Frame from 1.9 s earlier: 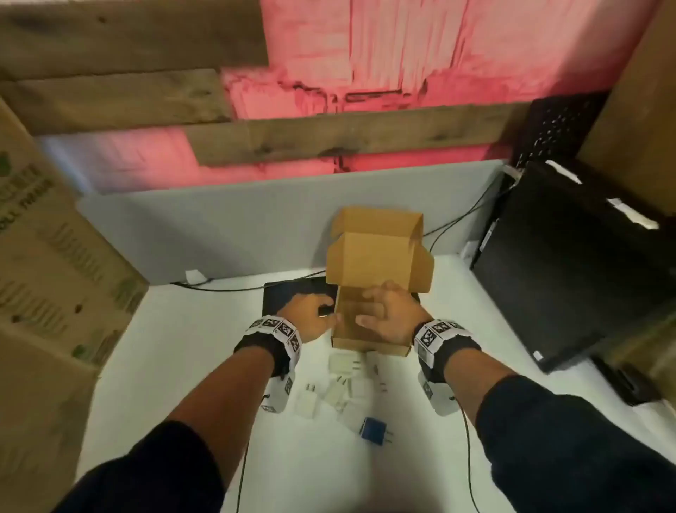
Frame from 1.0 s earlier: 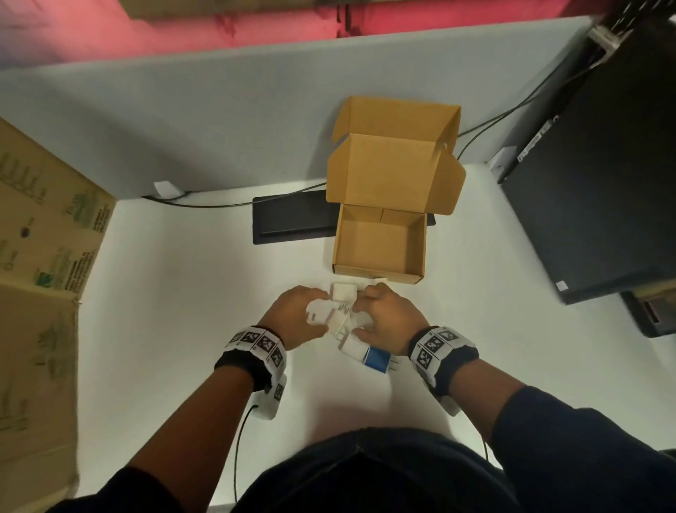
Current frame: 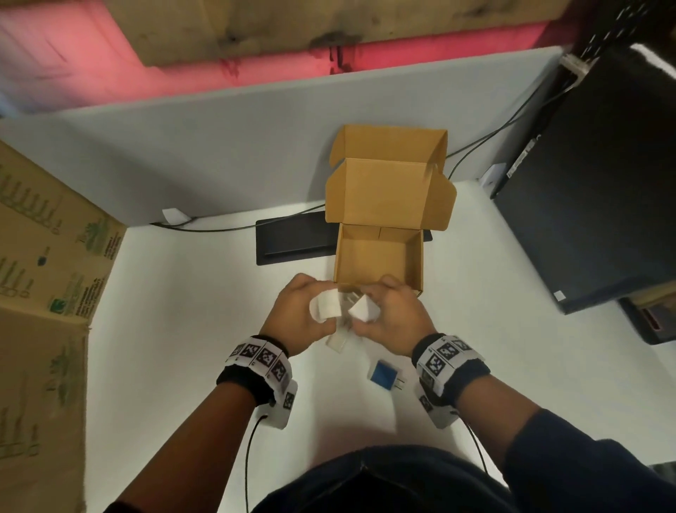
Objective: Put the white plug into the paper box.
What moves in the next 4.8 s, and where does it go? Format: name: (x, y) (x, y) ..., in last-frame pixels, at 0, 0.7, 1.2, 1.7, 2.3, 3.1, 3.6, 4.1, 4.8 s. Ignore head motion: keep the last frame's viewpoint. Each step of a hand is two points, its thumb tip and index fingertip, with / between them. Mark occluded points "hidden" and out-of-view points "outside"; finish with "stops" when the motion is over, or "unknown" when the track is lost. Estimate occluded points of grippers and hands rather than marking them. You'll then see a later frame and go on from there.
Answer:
brown cardboard box: (383, 227) (375, 228) (365, 235) (369, 236) (379, 240) (359, 238) (361, 243) stops
white plug: (327, 305) (357, 270) (352, 292) (350, 293) hidden hidden hidden hidden (337, 303)
white plug: (363, 309) (370, 271) (369, 293) (363, 294) (358, 299) stops
white plug: (373, 335) (373, 335) (373, 335) (373, 335) (373, 312) (374, 285) (373, 298) (378, 301) (378, 301)
left hand: (337, 321)/(336, 288) (345, 273)/(350, 269) (354, 323)/(347, 291) (346, 312)/(354, 291) (358, 314)/(357, 287) (346, 310)/(354, 287) (346, 317)/(354, 291) (344, 317)/(352, 289) (344, 322)/(338, 294)
right hand: (348, 319)/(356, 294) (366, 269)/(374, 267) (358, 312)/(368, 293) (373, 310)/(365, 297) (365, 343)/(370, 333) (385, 288)/(381, 281) (381, 289)/(379, 288) (386, 281)/(382, 290) (397, 326)/(396, 324)

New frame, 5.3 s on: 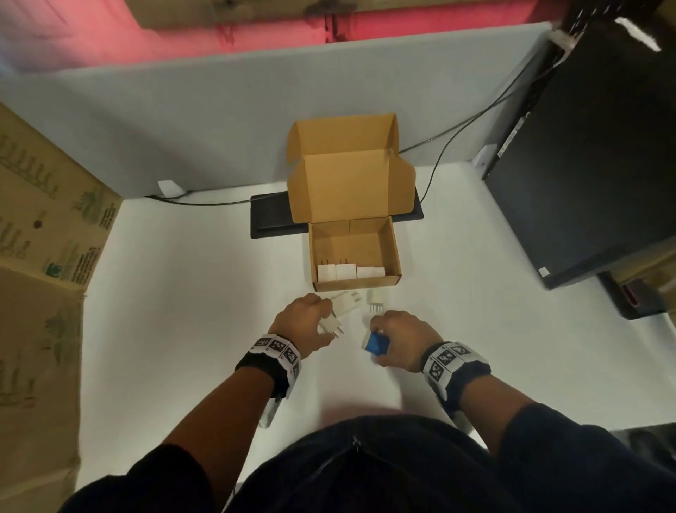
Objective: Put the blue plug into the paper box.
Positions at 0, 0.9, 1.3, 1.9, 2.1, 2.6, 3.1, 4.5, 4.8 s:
blue plug: (376, 343) (362, 244) (360, 252) (366, 254) stops
white plug: (328, 324) (347, 244) (352, 243) (360, 242) (365, 246) (369, 246) (367, 241) hidden hidden
small white plug: (376, 297) (376, 297) (376, 297) (376, 297) (376, 297) (376, 297) (376, 297) (351, 244) (345, 247)
left hand: (332, 337)/(327, 319) (346, 252)/(342, 238) (337, 249)/(343, 243) (349, 250)/(358, 236) (350, 254)/(366, 239) (359, 252)/(371, 238) (351, 249)/(360, 245) (321, 255)/(322, 249) (330, 252)/(330, 252)
right hand: (373, 360)/(374, 337) (371, 247)/(366, 244) (371, 251)/(369, 257) (388, 244)/(377, 233) (389, 241)/(381, 229) (395, 235)/(386, 232) (377, 247)/(374, 243) (357, 255)/(363, 247) (353, 252)/(344, 245)

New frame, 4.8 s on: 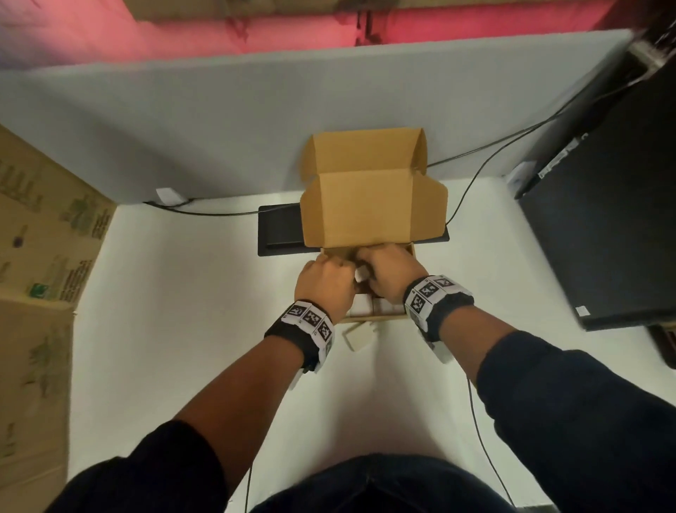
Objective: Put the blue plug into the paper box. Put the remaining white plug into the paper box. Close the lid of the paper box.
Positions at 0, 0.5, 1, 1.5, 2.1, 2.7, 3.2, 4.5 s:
white plug: (359, 336) (359, 336) (359, 336) (359, 336) (353, 301) (347, 264) (333, 261) (348, 272)
left hand: (347, 281)/(346, 278) (346, 285)/(347, 286) (347, 283)/(348, 274) (345, 282)/(349, 274) (326, 286)/(325, 263) (327, 270)/(320, 249) (323, 268)/(316, 243) (323, 235)/(319, 234)
right hand: (372, 280)/(362, 272) (363, 275)/(356, 278) (371, 276)/(363, 279) (370, 272)/(364, 278) (368, 345)/(367, 344) (339, 272)/(351, 256) (327, 264)/(339, 267) (440, 214)/(463, 188)

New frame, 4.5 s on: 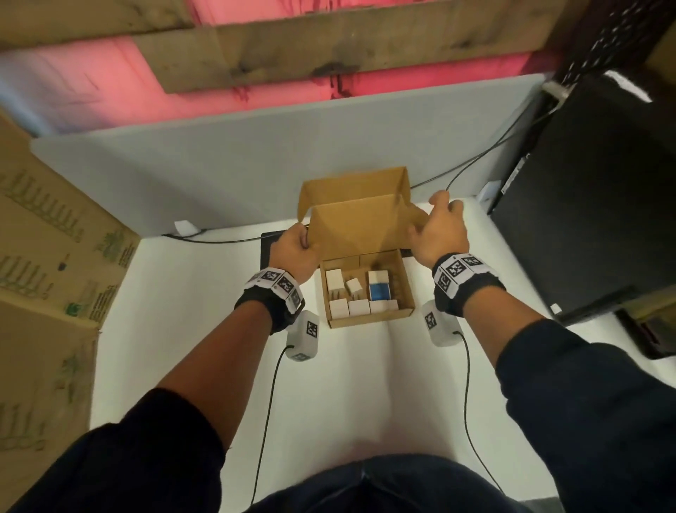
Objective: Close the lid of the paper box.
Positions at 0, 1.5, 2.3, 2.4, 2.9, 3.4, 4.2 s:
brown cardboard box: (360, 257) (364, 314) (365, 312) (364, 310) (364, 308) (363, 308) (357, 289)
left hand: (313, 248)/(308, 247) (335, 328)/(320, 334) (331, 329)/(325, 334) (331, 327)/(325, 330) (329, 325)/(323, 326) (330, 326)/(324, 327) (334, 332)/(347, 282)
right hand: (411, 226)/(429, 204) (405, 328)/(413, 331) (408, 345)/(421, 340) (410, 341)/(418, 335) (408, 342)/(411, 337) (410, 343)/(411, 340) (387, 326)/(382, 290)

